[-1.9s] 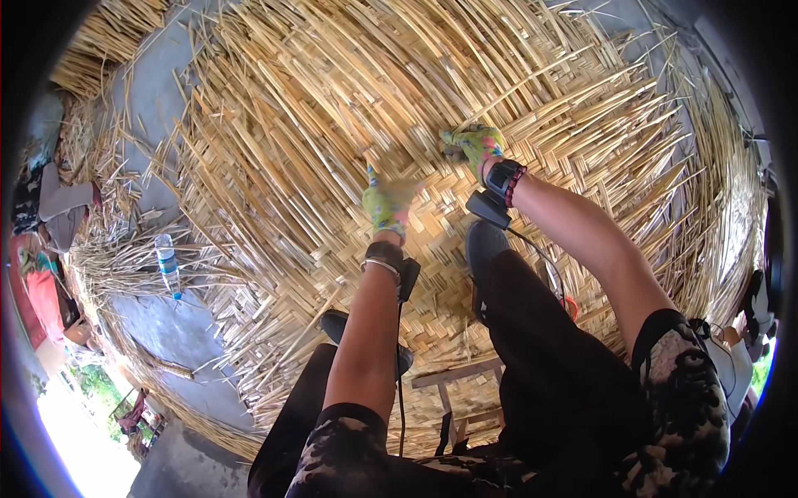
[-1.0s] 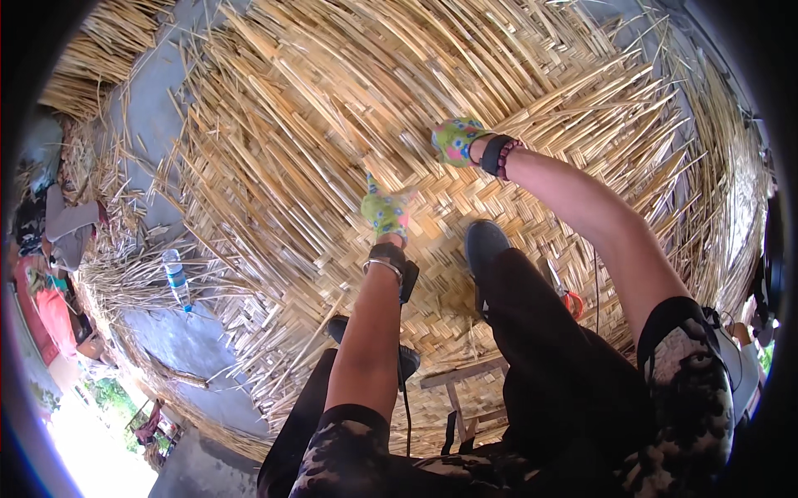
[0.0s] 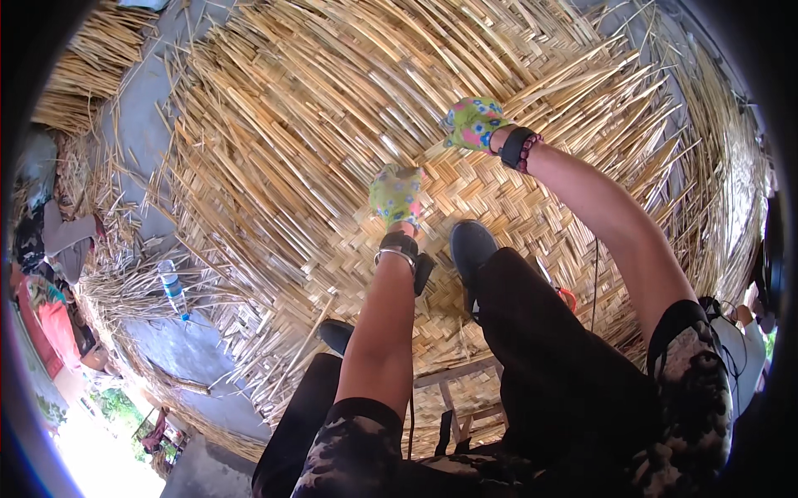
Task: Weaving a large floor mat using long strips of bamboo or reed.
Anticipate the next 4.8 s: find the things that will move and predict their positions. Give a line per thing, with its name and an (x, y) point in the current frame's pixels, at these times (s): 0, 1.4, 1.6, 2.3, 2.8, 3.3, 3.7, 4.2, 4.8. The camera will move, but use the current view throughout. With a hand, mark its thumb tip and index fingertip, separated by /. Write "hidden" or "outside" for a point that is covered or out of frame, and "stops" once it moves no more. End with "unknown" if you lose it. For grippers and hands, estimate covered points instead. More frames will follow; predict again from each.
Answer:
narrow reed weaving strip: (514, 102) (529, 90) (527, 90) (536, 81) hidden hidden hidden hidden hidden
left hand: (415, 178)/(402, 177) (407, 137)/(413, 144) (408, 134)/(407, 145) (432, 152)/(419, 128) (448, 186)/(420, 163) (429, 221)/(398, 193) outside/(140, 478) outside (329, 376)/(328, 369)
right hand: (450, 143)/(463, 129) (416, 117)/(423, 104) (425, 118)/(427, 110) (467, 112)/(466, 107) (467, 126)/(477, 114) (536, 88)/(552, 80) (523, 169)/(516, 139) outside (601, 479)/(600, 472)

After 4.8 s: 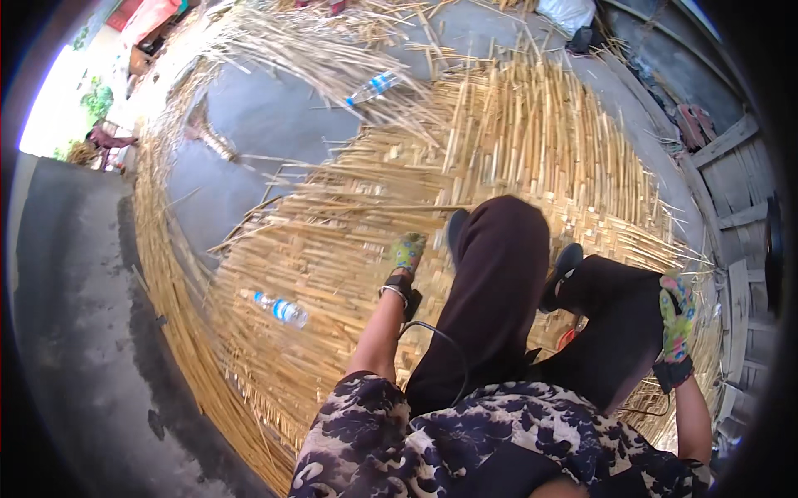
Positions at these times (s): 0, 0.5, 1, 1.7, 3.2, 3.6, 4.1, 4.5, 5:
long flat reed strip: (393, 209) (413, 211) (402, 151) (511, 65) (608, 114) (639, 161) (603, 45) (580, 101) (575, 107)
left hand: (423, 239)/(421, 236) (414, 215)/(414, 216) (410, 161)/(422, 150) (537, 166)/(547, 120) (607, 213)/(612, 195) (619, 158)/(634, 147) (642, 140)/(620, 106) (597, 147)/(589, 140) (589, 165)/(576, 162)
right hand: (672, 296)/(673, 282) (665, 291)/(663, 281) (651, 280)/(652, 267) (567, 240)/(548, 234) (584, 297)/(548, 267) (685, 249)/(702, 220) (656, 203)/(635, 200) (605, 211)/(592, 195) (583, 208)/(575, 195)

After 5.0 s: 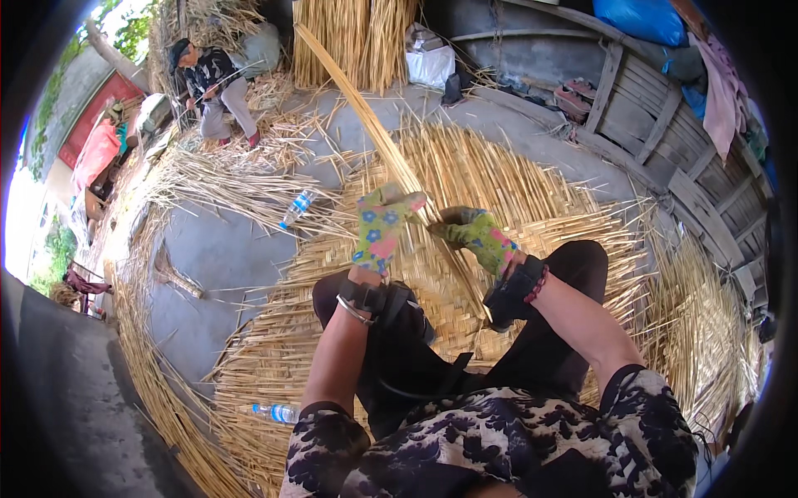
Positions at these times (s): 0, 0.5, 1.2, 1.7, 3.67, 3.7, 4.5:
long flat reed strip: (397, 168) (408, 174) (429, 181) (412, 188) (334, 224) (336, 222) (333, 151)
left hand: (421, 200)/(413, 203) (422, 200)/(407, 189) (450, 233)/(450, 227) (444, 246)/(441, 240) (320, 210)/(321, 206) (315, 209)/(318, 204) (338, 147)/(336, 145)
right hand: (440, 230)/(436, 225) (441, 239)/(434, 236) (451, 242)/(445, 241) (446, 249)/(442, 247) (586, 170)/(585, 161) (587, 172)/(585, 163) (418, 222)/(407, 221)

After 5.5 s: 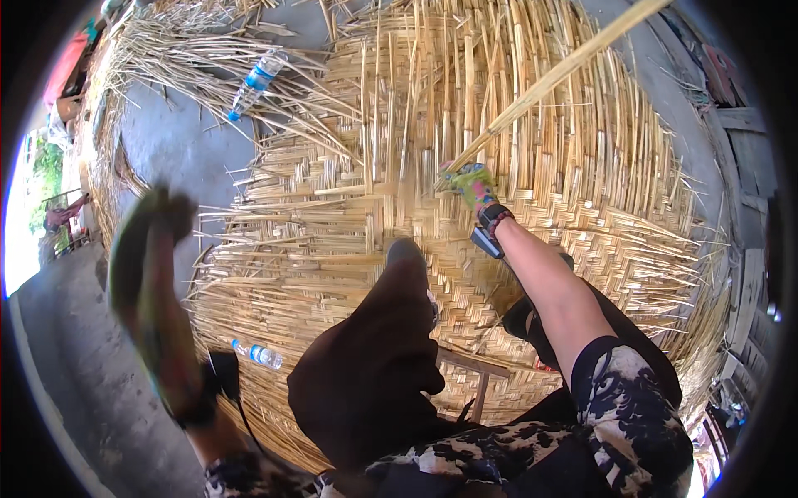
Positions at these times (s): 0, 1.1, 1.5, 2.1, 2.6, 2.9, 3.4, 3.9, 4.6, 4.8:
long flat reed strip: (549, 81) (461, 78) (462, 83) (492, 95) (446, 89) (442, 78) (371, 31) (445, 78) (465, 90) (455, 89)
left hand: (153, 235)/(159, 197) (369, 422)/(356, 397) (371, 424)/(356, 399) (373, 441)/(358, 419) (358, 457)/(342, 434) (361, 461)/(349, 444) (375, 469)/(365, 459) (398, 454)/(390, 434) (417, 446)/(404, 418) (418, 446)/(407, 417)
right hand: (449, 169)/(444, 168) (434, 176)/(449, 168) (436, 178)/(449, 166) (445, 172)/(441, 171) (439, 162)/(441, 158) (430, 171)/(430, 161) (418, 164)/(424, 152) (434, 160)/(440, 148) (439, 168)/(452, 161) (436, 170)/(448, 164)

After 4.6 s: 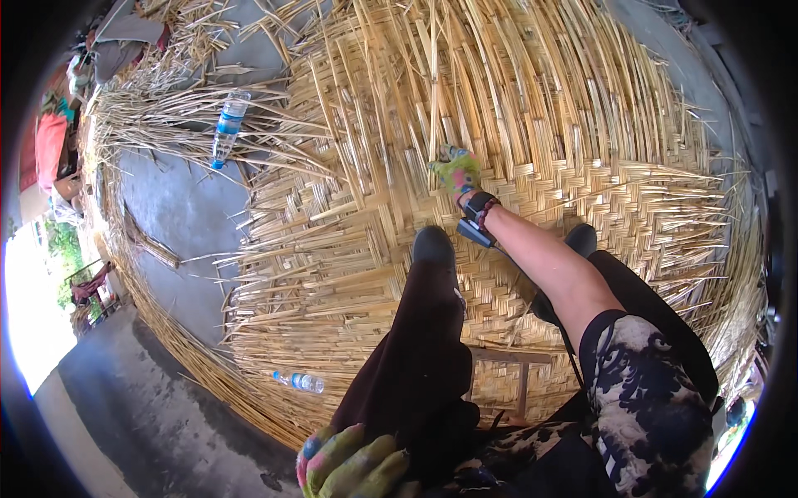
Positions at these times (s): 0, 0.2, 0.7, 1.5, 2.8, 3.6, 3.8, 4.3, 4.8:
long flat reed strip: (434, 75) (422, 76) (427, 75) (218, 226) (289, 167) (324, 128) (321, 127) (313, 136) (432, 89)
left hand: (418, 479)/(397, 456) (419, 479)/(399, 455) (417, 478)/(397, 456) (243, 363)/(237, 335) (387, 209)/(380, 201) (407, 205)/(401, 194) (411, 207)/(404, 196) (395, 205)/(390, 194) (390, 191)/(378, 170)
right hand: (430, 163)/(442, 152) (426, 166)/(438, 156) (438, 151)/(435, 144) (398, 259)/(382, 251) (438, 256)/(431, 253) (430, 238)/(431, 234) (439, 240)/(445, 232) (436, 248)/(433, 241) (435, 212)/(431, 212)

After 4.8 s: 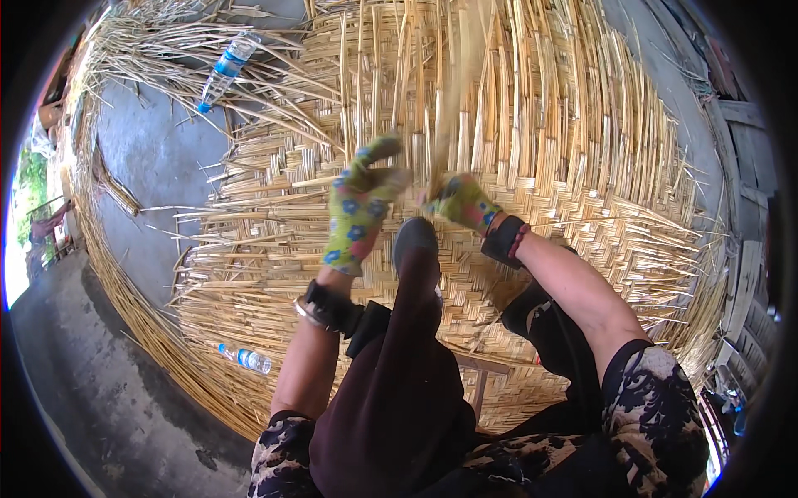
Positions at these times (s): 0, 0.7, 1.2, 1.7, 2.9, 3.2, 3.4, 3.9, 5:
long flat reed strip: (459, 81) (510, 68) (453, 59) (431, 68) (430, 72) (439, 68) (429, 67) (428, 71) hidden
left hand: (406, 170)/(396, 145) outside/(357, 491) outside/(414, 495) outside/(394, 476) outside/(370, 473) outside/(381, 486) outside/(370, 470) outside/(369, 469) (268, 450)/(258, 438)
right hand: (430, 204)/(424, 203) (447, 151)/(441, 150) (427, 164)/(437, 157) (423, 159)/(436, 159) (427, 170)/(440, 166) (421, 152)/(437, 134) (421, 143)/(437, 125) (429, 155)/(435, 142) (647, 174)/(637, 146)

